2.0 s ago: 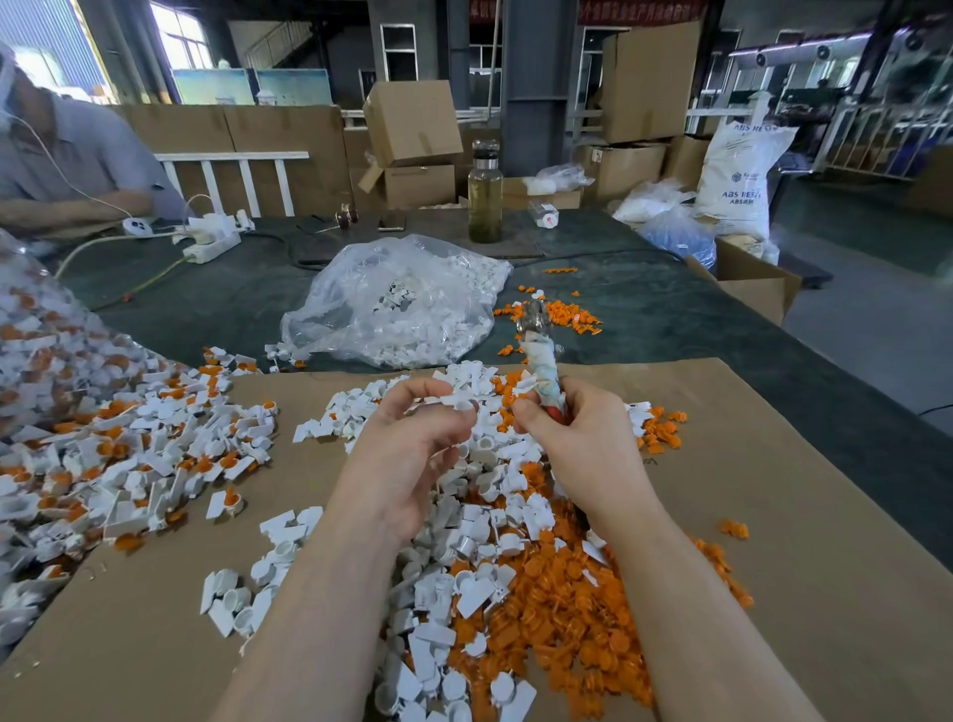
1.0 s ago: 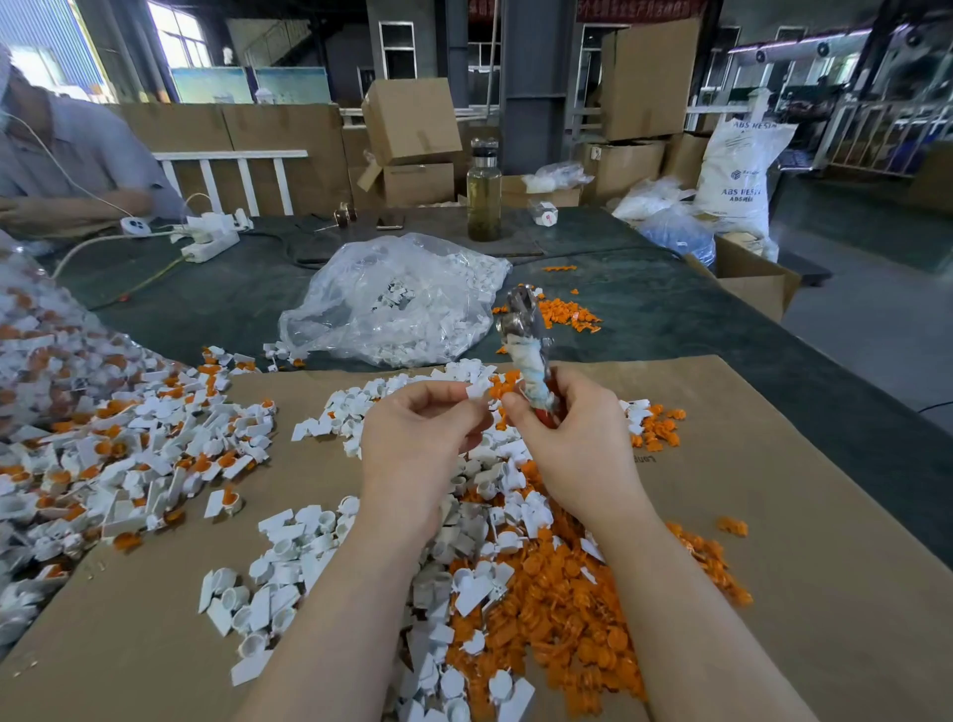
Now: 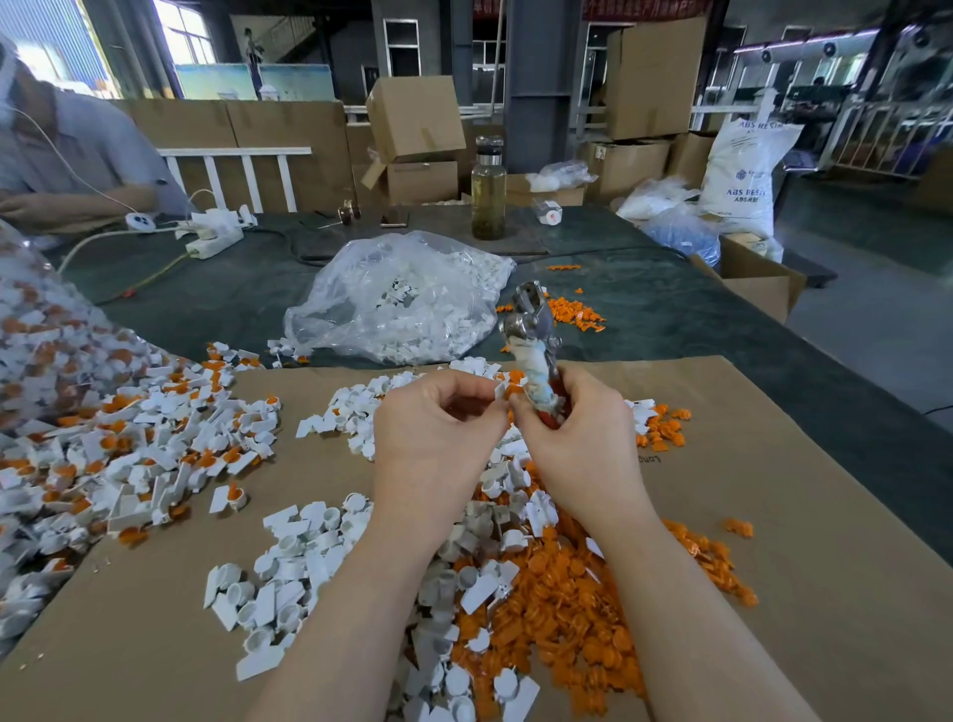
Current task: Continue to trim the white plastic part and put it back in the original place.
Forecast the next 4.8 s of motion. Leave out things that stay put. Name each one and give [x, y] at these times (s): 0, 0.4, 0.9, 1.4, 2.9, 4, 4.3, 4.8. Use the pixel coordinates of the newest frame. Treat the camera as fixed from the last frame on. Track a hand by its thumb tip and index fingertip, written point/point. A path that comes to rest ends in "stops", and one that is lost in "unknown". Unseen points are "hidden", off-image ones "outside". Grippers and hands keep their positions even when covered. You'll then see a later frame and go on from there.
metal pliers with taped red handles: [535, 366] [521, 375] [520, 400] [514, 418] [540, 427] [539, 405] [556, 376] [566, 364]
small white plastic part with orange insert: [500, 390] [492, 388] [462, 374] [450, 371] hidden hidden hidden hidden
small white plastic part with orange insert: hidden hidden hidden hidden hidden hidden [471, 401] [481, 383]
left hand: [504, 398]/[506, 392] [502, 393]/[499, 393] [464, 382]/[462, 381] [458, 377]/[455, 377] [269, 378]/[276, 382] [456, 459]/[465, 454] [477, 404]/[488, 389] [484, 390]/[483, 388]
right hand: [509, 389]/[522, 388] [506, 399]/[512, 401] [509, 452]/[511, 442] [514, 471]/[500, 462] [551, 459]/[563, 465] [527, 428]/[548, 439] [527, 410]/[539, 422] [530, 389]/[530, 405]

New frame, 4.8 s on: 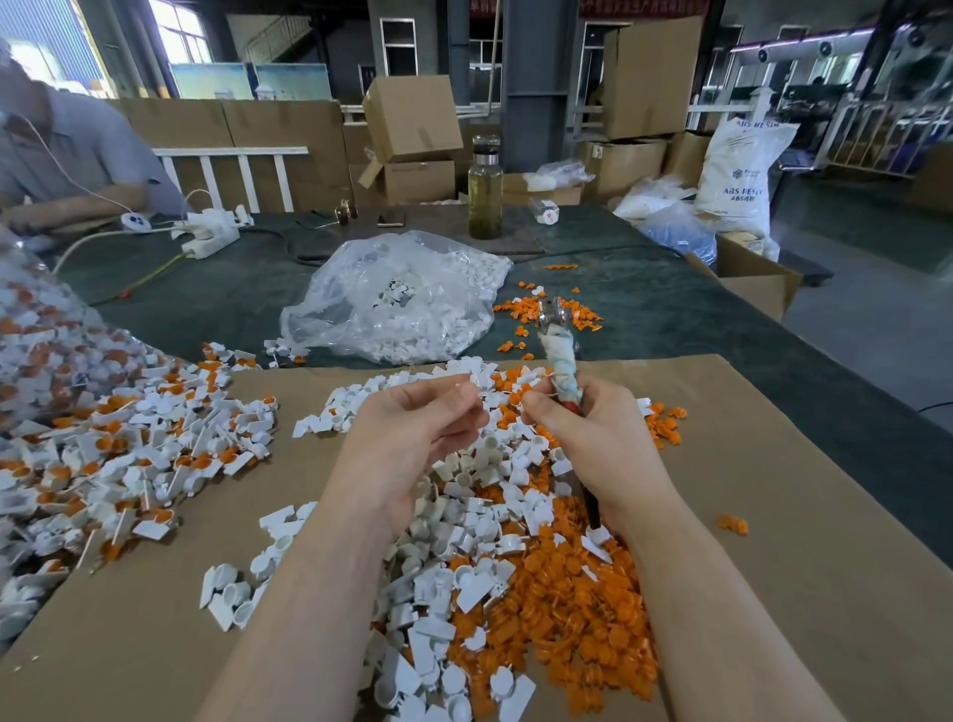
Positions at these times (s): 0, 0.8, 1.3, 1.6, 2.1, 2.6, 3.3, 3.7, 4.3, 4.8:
metal pliers with taped red handles: [561, 363] [553, 357] [554, 357] [546, 361] [532, 370] [514, 410] [506, 415] [545, 400] [537, 435] [526, 438]
small white plastic part with orange insert: [476, 383] [488, 381] [498, 375] [500, 377] [477, 382] [451, 368] [446, 372] [259, 419] hidden hidden
left hand: [479, 390]/[479, 387] [494, 389]/[491, 388] [507, 385]/[515, 382] [504, 385]/[505, 380] [476, 378]/[473, 382] [456, 371]/[456, 368] [450, 377]/[448, 376] [262, 419]/[276, 409] [238, 405]/[253, 398] [428, 445]/[417, 447]
right hand: [526, 389]/[526, 404] [516, 375]/[526, 380] [516, 372]/[527, 379] [512, 375]/[522, 373] [511, 413]/[506, 401] [500, 464]/[493, 447] [507, 458]/[497, 450] [536, 428]/[555, 442] [543, 463]/[554, 464] [534, 460]/[543, 455]

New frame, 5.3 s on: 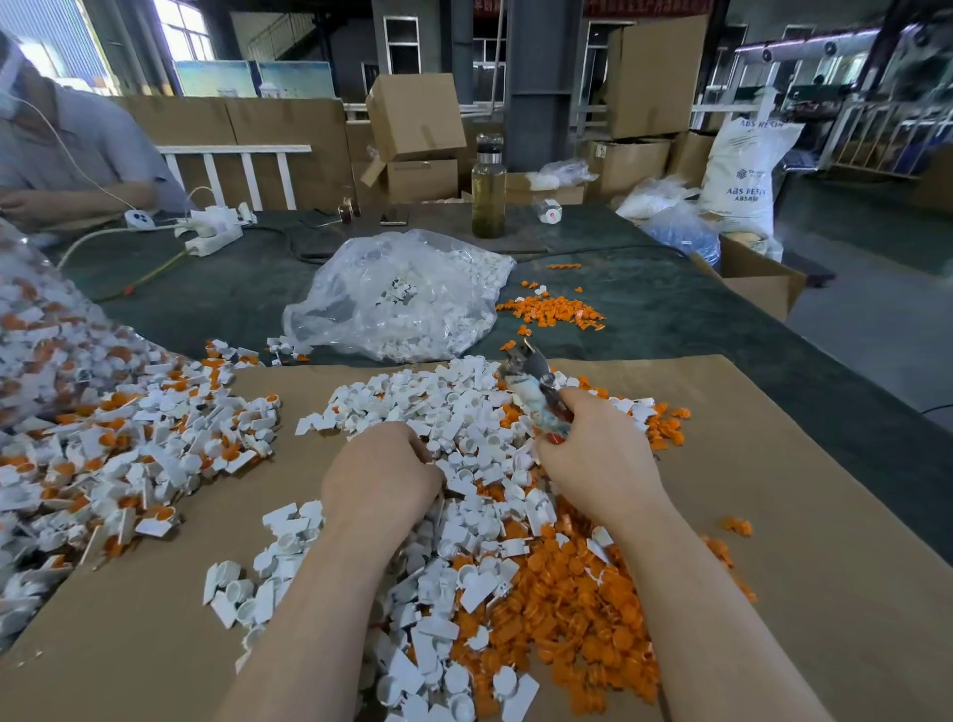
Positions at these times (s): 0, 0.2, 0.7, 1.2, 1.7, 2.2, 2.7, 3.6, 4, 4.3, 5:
metal pliers with taped red handles: [539, 399] [539, 389] [541, 372] [544, 361] [553, 357] [538, 389] [586, 380] [577, 412] [536, 433] [526, 434] [512, 432]
left hand: [427, 460]/[428, 459] [431, 408]/[438, 414] [457, 377]/[455, 390] [490, 406]/[484, 385] [489, 406]/[470, 382] [480, 409]/[460, 387] [503, 412]/[485, 385] [453, 418]/[448, 413] [479, 467]/[483, 449] [500, 476]/[502, 449] [465, 415]/[462, 405]
right hand: [542, 428]/[543, 415] [535, 417]/[538, 415] [520, 400]/[526, 391] [513, 394]/[527, 378] [521, 387]/[533, 374] [522, 415]/[541, 420] [567, 406]/[583, 419] [575, 450]/[589, 451] [547, 457]/[560, 457] [543, 459]/[556, 457] [519, 459]/[531, 452]

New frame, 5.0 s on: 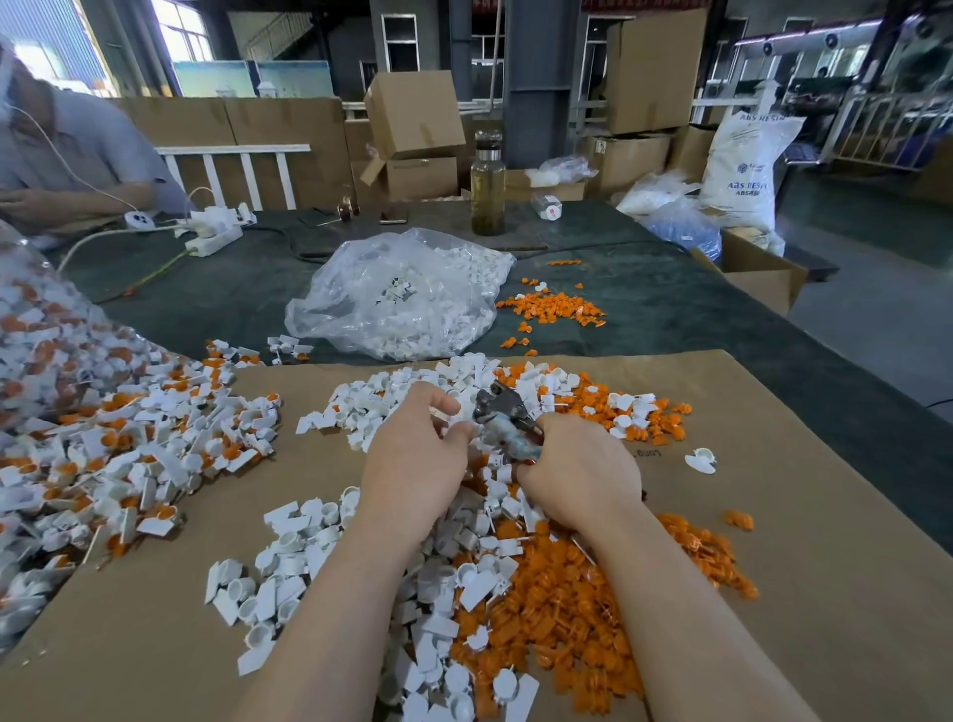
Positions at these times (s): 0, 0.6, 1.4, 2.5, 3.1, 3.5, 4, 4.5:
metal pliers with taped red handles: [512, 429] [516, 427] [530, 373] [524, 371] [516, 403] [508, 410] [504, 411] [520, 402]
small white plastic part with orange insert: [460, 421] [469, 412] [476, 395] [491, 393] [454, 371] [449, 367] [448, 369] [268, 419]
left hand: [464, 412]/[462, 403] [466, 416]/[472, 398] [471, 386]/[472, 397] [497, 389]/[496, 393] [453, 373]/[453, 372] [454, 370]/[454, 372] [454, 373]/[454, 371] [270, 425]/[285, 414]
right hand: [520, 455]/[532, 449] [520, 452]/[537, 450] [501, 396]/[512, 403] [501, 394]/[517, 412] [501, 450]/[500, 439] [501, 455]/[492, 451] [509, 453]/[508, 455] [515, 436]/[521, 436]

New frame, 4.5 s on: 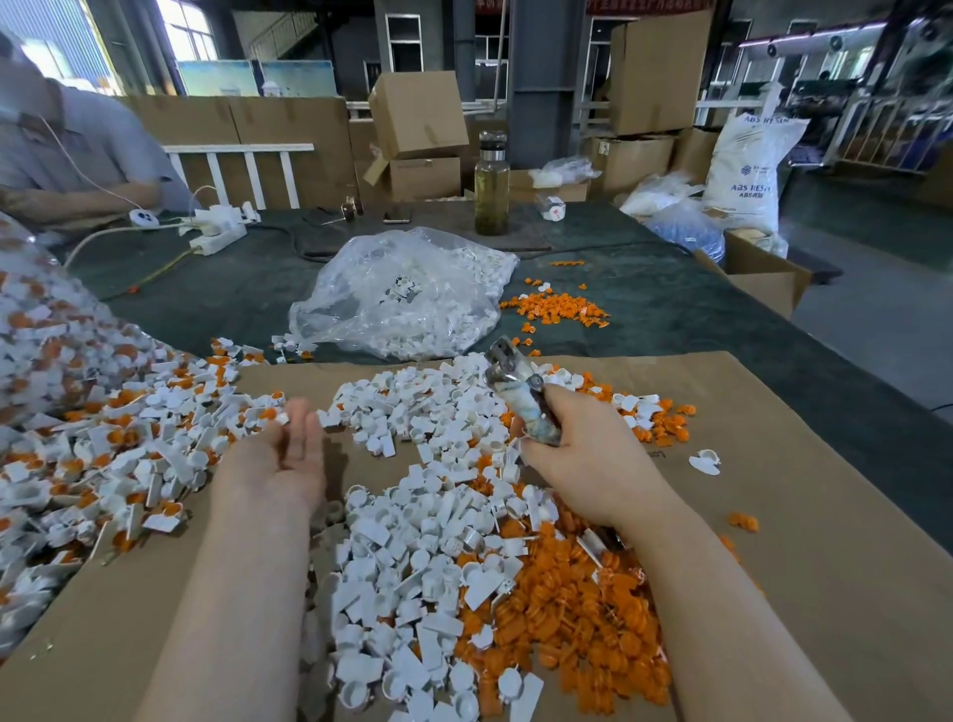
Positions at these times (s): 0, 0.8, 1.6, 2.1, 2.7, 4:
metal pliers with taped red handles: [526, 402] [496, 405] [576, 348] [570, 406] [540, 412] [520, 344]
small white plastic part with orange insert: [274, 417] [218, 487] stops
left hand: [276, 423]/[290, 412] [523, 424]/[517, 400] [459, 401]/[459, 397] [421, 455]/[438, 428] [454, 452]/[463, 408] [504, 395]/[496, 391]
right hand: [520, 436]/[526, 436] [490, 453]/[502, 423] [578, 393]/[580, 411] [610, 453]/[611, 446] [541, 451]/[563, 426] [494, 406]/[506, 393]

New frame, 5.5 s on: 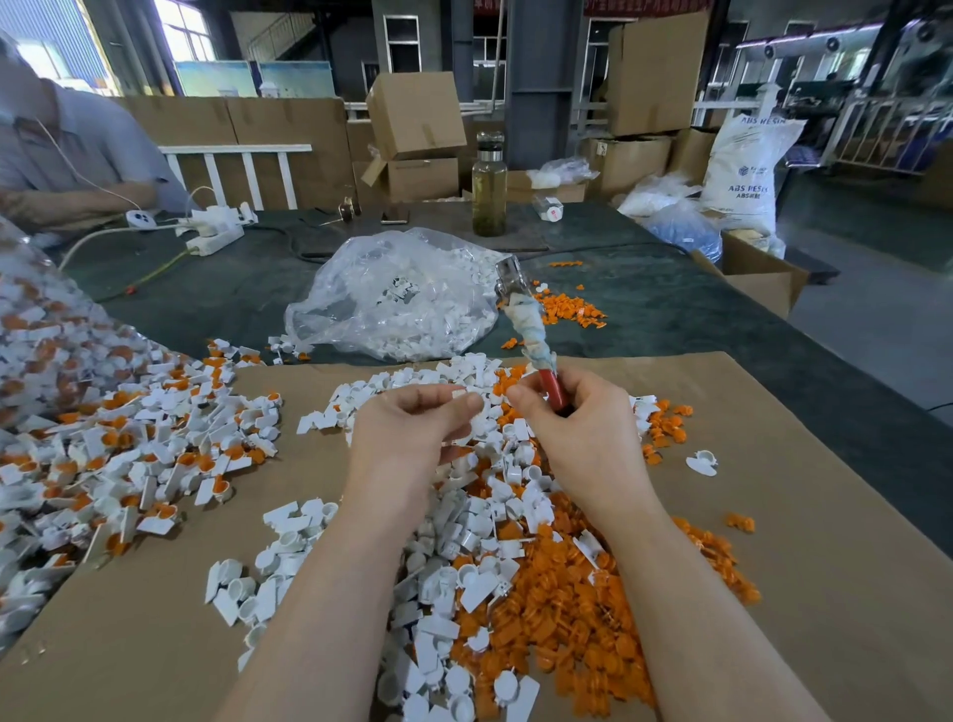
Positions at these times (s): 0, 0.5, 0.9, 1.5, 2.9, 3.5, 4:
metal pliers with taped red handles: [530, 332] [527, 334] [530, 329] [514, 335] [514, 339] [513, 356] [502, 401]
small white plastic part with orange insert: [463, 396] [488, 385] [501, 381] [496, 381] [488, 383] [463, 376] [434, 366]
left hand: [481, 393]/[466, 392] [500, 396]/[489, 386] [512, 389]/[506, 383] [502, 383]/[492, 381] [492, 384]/[485, 381] [464, 378]/[462, 375] [438, 369]/[437, 367]
right hand: [512, 383]/[522, 400] [511, 383]/[522, 386] [513, 380]/[518, 380] [510, 389]/[512, 391] [501, 384]/[510, 392] [507, 412]/[516, 416] [506, 467]/[503, 455]

